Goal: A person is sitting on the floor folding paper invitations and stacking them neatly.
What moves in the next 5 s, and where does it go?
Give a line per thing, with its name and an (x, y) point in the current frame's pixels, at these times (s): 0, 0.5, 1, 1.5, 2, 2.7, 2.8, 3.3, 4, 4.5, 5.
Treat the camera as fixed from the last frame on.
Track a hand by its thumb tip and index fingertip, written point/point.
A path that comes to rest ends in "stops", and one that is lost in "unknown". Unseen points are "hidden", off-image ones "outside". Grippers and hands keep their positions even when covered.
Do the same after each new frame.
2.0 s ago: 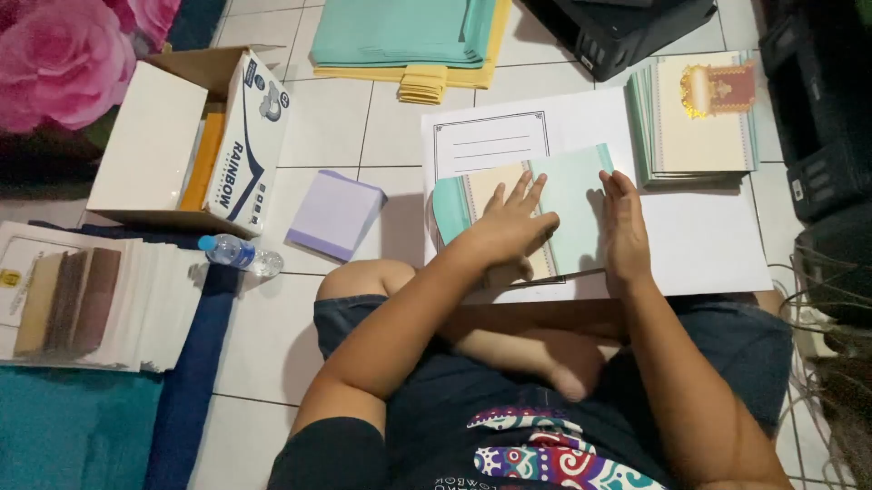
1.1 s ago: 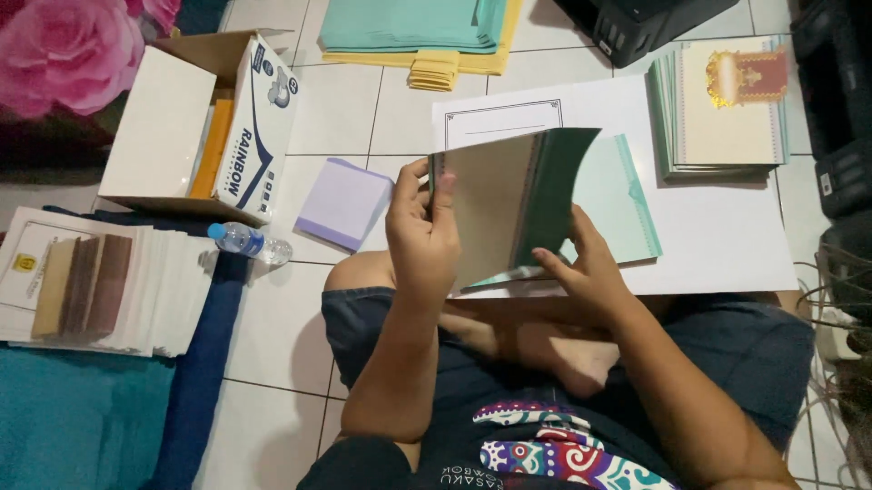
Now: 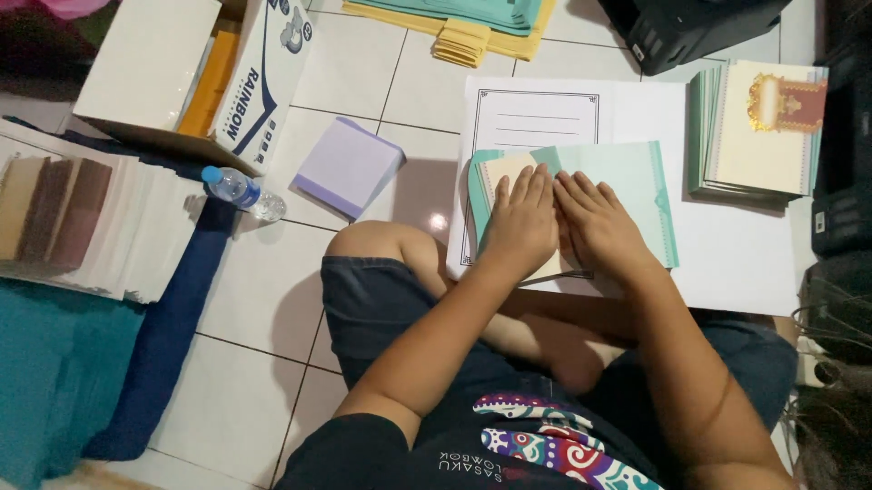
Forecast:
cream and teal invitation card: (529, 215) (535, 215) (540, 215) (543, 213) (531, 216) (533, 222) (532, 220) (536, 221) (539, 222) (616, 253) (818, 106)
left hand: (551, 212)/(549, 176) (554, 214)/(545, 176) (538, 206)/(545, 191) (553, 216)/(580, 211) (545, 207)/(567, 176) (544, 207)/(541, 171) (544, 206)/(538, 172) (542, 208)/(535, 171) (535, 288)/(550, 247) (591, 251)/(624, 245) (700, 142)/(705, 112)
right hand: (567, 222)/(551, 181) (588, 254)/(564, 215) (557, 267)/(577, 204) (619, 220)/(610, 209) (571, 258)/(578, 231) (557, 211)/(554, 173) (566, 234)/(562, 194) (553, 199)/(547, 163) (598, 232)/(583, 205) (641, 249)/(632, 220) (859, 137)/outside

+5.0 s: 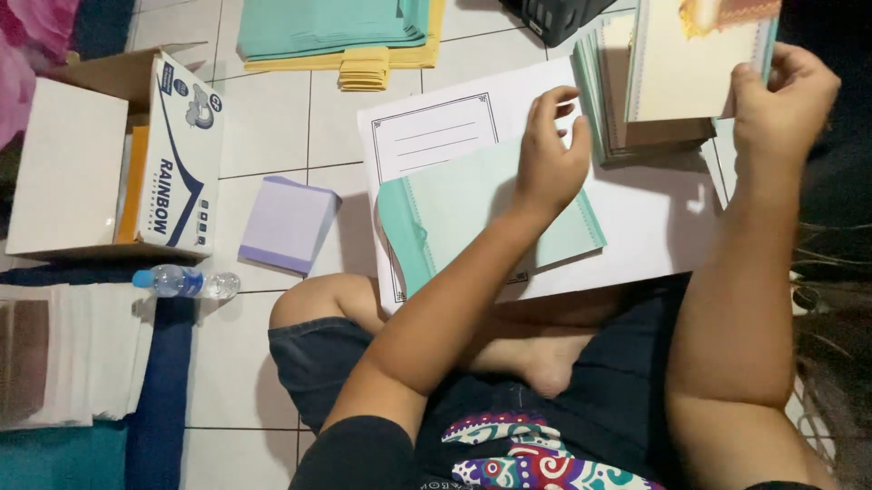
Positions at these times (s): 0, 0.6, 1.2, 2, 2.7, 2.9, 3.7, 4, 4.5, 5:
cream and teal invitation card: (702, 48) (662, 84) hidden hidden hidden hidden hidden hidden hidden hidden
stack of folded cream and gold invitations: (638, 102) (662, 83) (625, 100) (509, 180) (522, 185) (520, 182) (514, 184) (511, 189) (529, 177) (523, 183)
left hand: (581, 123)/(577, 93) (643, 124)/(615, 73) (589, 120)/(536, 23) (473, 222)/(453, 176) (458, 225)/(451, 173) (470, 223)/(441, 147) (471, 204)/(469, 178) (469, 202)/(466, 183) (486, 207)/(461, 162) (480, 214)/(477, 176)
right hand: (749, 69)/(766, 46) (687, 118)/(687, 112) (675, 169)/(678, 99) (565, 187)/(566, 138) (577, 205)/(581, 157) (573, 211)/(575, 132) (562, 195)/(561, 159) (551, 204)/(555, 180) (544, 200)/(553, 194) (548, 198)/(592, 125)

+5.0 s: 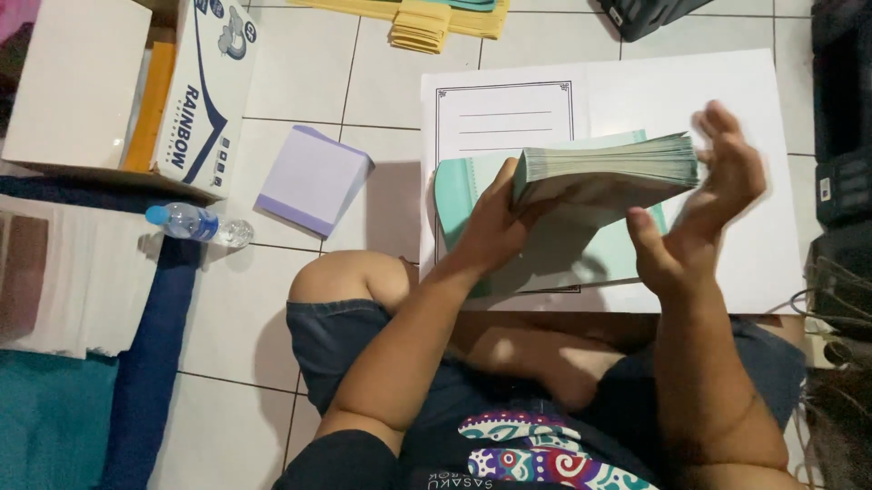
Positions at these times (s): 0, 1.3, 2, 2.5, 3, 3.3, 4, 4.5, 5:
stack of folded cream and gold invitations: (602, 184) (601, 134) (713, 89) (710, 90) (730, 102) stops
stack of unfolded mint green invitation sheets: (545, 225) (545, 225) (545, 225) (545, 225) (545, 225) (542, 215) (528, 214) (523, 216) (556, 198)
left hand: (543, 209)/(547, 168) (574, 163)/(546, 140) (693, 107)/(647, 64) (697, 112)/(663, 66) (689, 115)/(673, 67) (419, 179)/(399, 159) (440, 182)/(423, 182) (429, 176)/(411, 175) (421, 197)/(412, 185)
right hand: (635, 206)/(720, 136) (613, 192)/(618, 160) (740, 120)/(749, 112) (742, 122)/(754, 109) (781, 114)/(832, 75) (646, 194)/(669, 188) (610, 207)/(642, 208) (599, 218)/(627, 192) (642, 225)/(665, 179)

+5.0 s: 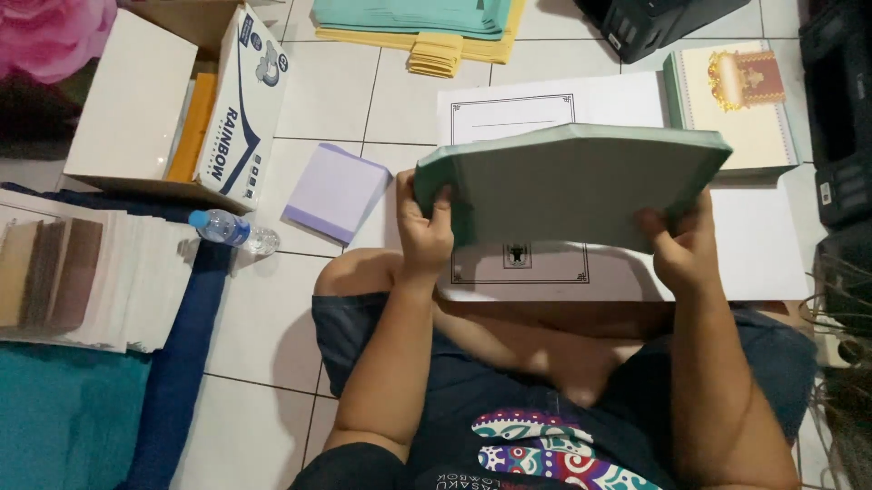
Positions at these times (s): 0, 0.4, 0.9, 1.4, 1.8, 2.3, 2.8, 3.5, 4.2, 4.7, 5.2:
stack of unfolded mint green invitation sheets: (570, 188) (580, 187) (554, 212) (545, 211) (552, 216) stops
cream and teal invitation card: hidden hidden hidden hidden (555, 207) (554, 208) (552, 207) (530, 206) (515, 214) stops
left hand: (444, 191)/(437, 179) (483, 212)/(474, 203) (473, 203)/(430, 157) (577, 229)/(571, 185) (568, 224)/(561, 181) (566, 223)/(557, 181) (565, 222)/(558, 181) (550, 209)/(544, 196) (549, 208)/(546, 167) (534, 207)/(534, 163) (533, 205)/(533, 161)
right hand: (650, 223)/(671, 179) (637, 226)/(640, 212) (622, 222)/(640, 199) (626, 218)/(655, 188) (633, 220)/(662, 171) (630, 218)/(660, 198) (645, 221)/(654, 184) (561, 239)/(554, 206) (559, 229)/(547, 191) (556, 227)/(557, 188) (551, 231)/(558, 189)

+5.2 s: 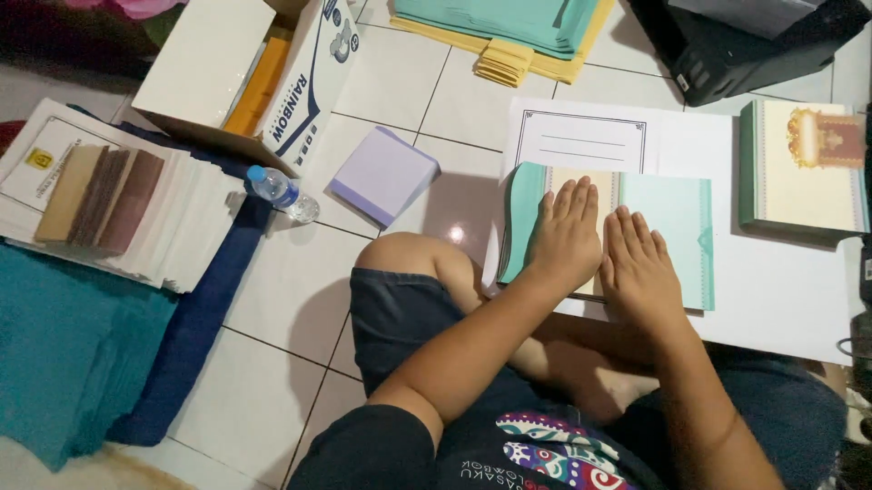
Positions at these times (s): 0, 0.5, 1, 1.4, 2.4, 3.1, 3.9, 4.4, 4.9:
cream and teal invitation card: (570, 231) (568, 232) (566, 231) (563, 235) (594, 201) (585, 232) stops
left hand: (586, 230)/(594, 189) (589, 228)/(594, 188) (589, 234)/(606, 204) (598, 251)/(622, 238) (567, 165)/(563, 156) (621, 246)/(619, 196) (601, 235)/(605, 200) (598, 231)/(604, 192) (599, 232)/(606, 191)
right hand: (599, 258)/(611, 220) (603, 210)/(614, 178) (640, 245)/(666, 206) (656, 248)/(684, 210) (708, 247)/(642, 221) (596, 286)/(617, 245) (622, 250)/(613, 208) (629, 265)/(621, 217) (624, 248)/(619, 204)

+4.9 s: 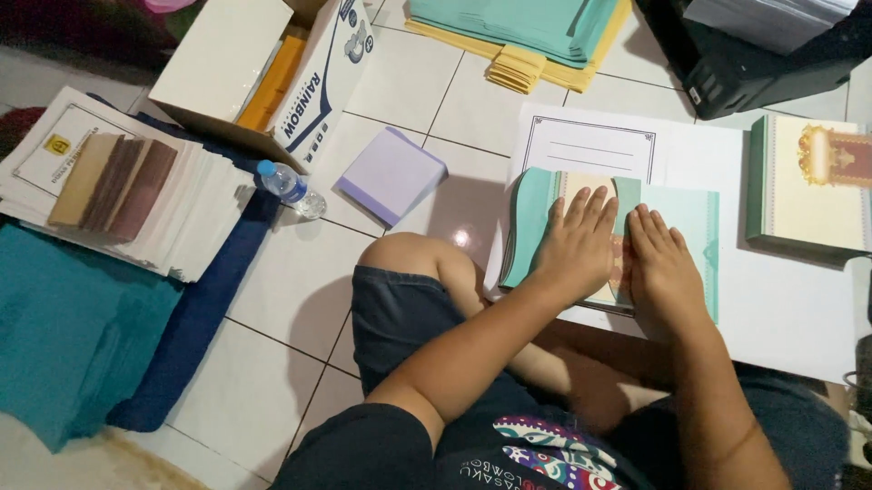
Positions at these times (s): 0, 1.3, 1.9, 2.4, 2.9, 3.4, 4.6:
left hand: (606, 240)/(615, 200) (618, 262)/(647, 245) (630, 260)/(639, 262) (610, 243)/(613, 213) (613, 238)/(611, 202) (613, 242)/(614, 203) (608, 240)/(604, 201)
right hand: (631, 257)/(628, 213) (680, 268)/(675, 239) (686, 266)/(668, 247) (619, 273)/(621, 247) (615, 269)/(628, 231) (618, 250)/(631, 212) (619, 228)/(629, 193)

